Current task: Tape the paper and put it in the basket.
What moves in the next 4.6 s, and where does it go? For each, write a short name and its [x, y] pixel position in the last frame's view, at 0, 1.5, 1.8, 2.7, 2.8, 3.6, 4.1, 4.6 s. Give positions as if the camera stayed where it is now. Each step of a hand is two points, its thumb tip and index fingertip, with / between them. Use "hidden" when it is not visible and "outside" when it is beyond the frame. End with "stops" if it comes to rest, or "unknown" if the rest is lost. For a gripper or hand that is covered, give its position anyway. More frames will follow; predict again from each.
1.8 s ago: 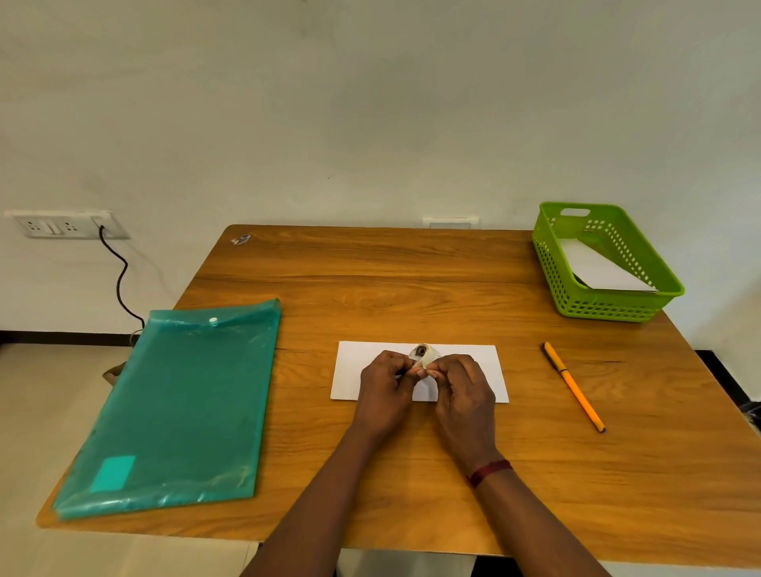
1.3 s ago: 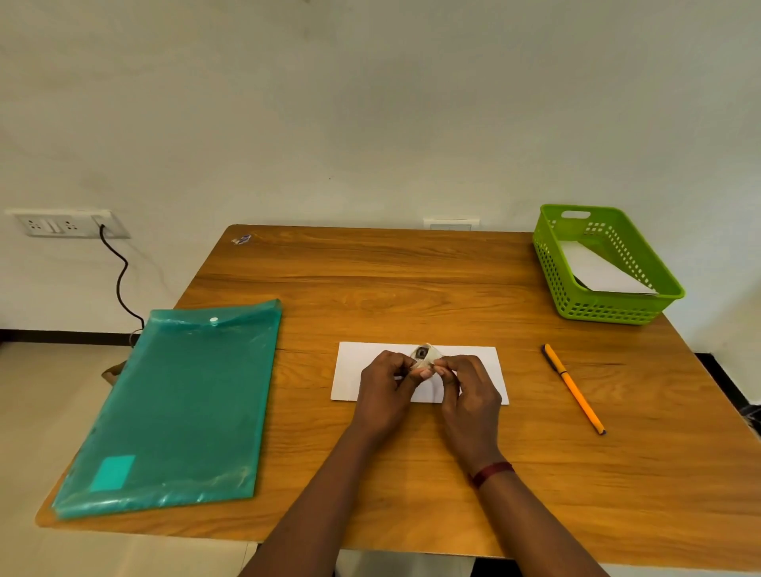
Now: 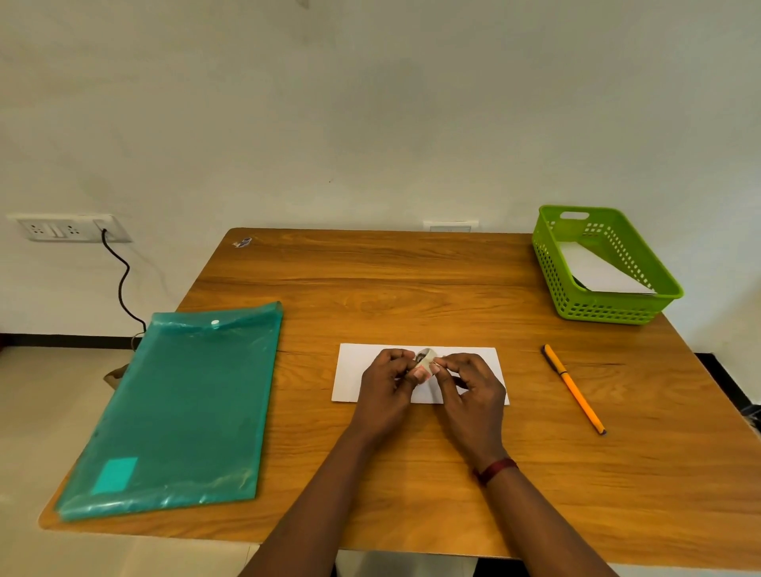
small tape roll: [424, 359] [421, 358] [406, 341] [326, 312] stops
small piece of tape: hidden [441, 361] [444, 360] [433, 361] [432, 361] [443, 361] [496, 360] [497, 355]
left hand: [420, 368]/[422, 363] [411, 364]/[413, 358] [399, 351]/[399, 341] [323, 324]/[324, 307] [325, 324]/[324, 307] [349, 332]/[336, 306] [435, 368]/[425, 331] [491, 383]/[485, 354]
right hand: [439, 368]/[439, 363] [448, 365]/[448, 356] [449, 362]/[458, 350] [442, 366]/[445, 359] [442, 366]/[445, 359] [451, 360]/[450, 355] [504, 357]/[501, 354] [499, 349]/[495, 350]

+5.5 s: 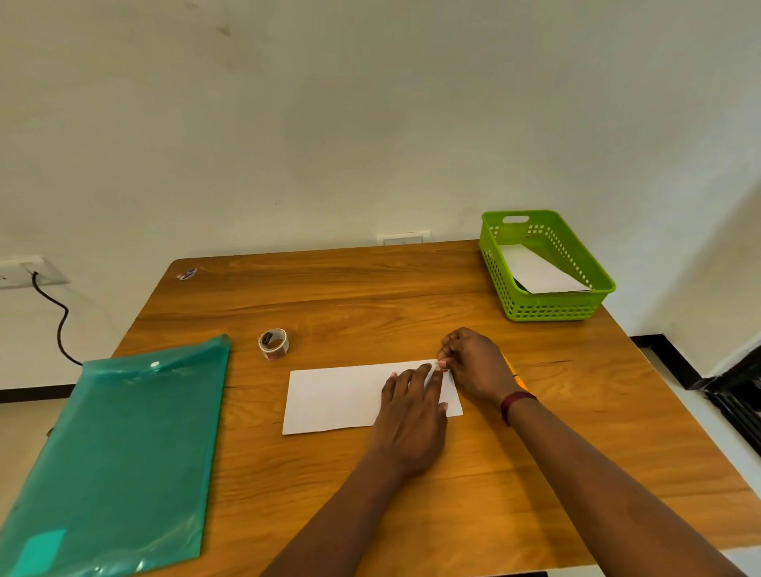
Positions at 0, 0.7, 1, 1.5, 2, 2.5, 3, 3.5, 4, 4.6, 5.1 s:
folded white paper: [371, 395] [371, 395] [371, 395] [371, 395] [371, 395] [371, 395] [368, 395] [370, 390] [377, 366] [479, 275] [555, 246]
small piece of tape: [440, 365] [440, 368] [439, 368] [439, 368] [439, 368] [439, 368] [433, 366] [395, 336] [366, 313] [447, 223] [518, 221]
left hand: [444, 401]/[436, 367] [444, 403]/[436, 370] [444, 401]/[434, 374] [444, 402]/[435, 376] [441, 400]/[434, 376] [414, 386]/[417, 360] [326, 391]/[309, 370] [337, 385]/[330, 397] [355, 368]/[355, 374] [478, 318]/[466, 303] [547, 272]/[535, 265]
right hand: [445, 362]/[440, 362] [452, 365]/[440, 359] [459, 376]/[452, 370] [457, 390]/[450, 376] [455, 395]/[451, 386] [442, 402]/[434, 374] [356, 430]/[364, 403] [373, 419]/[375, 395] [406, 404]/[406, 405] [530, 306]/[524, 296] [603, 260]/[591, 268]

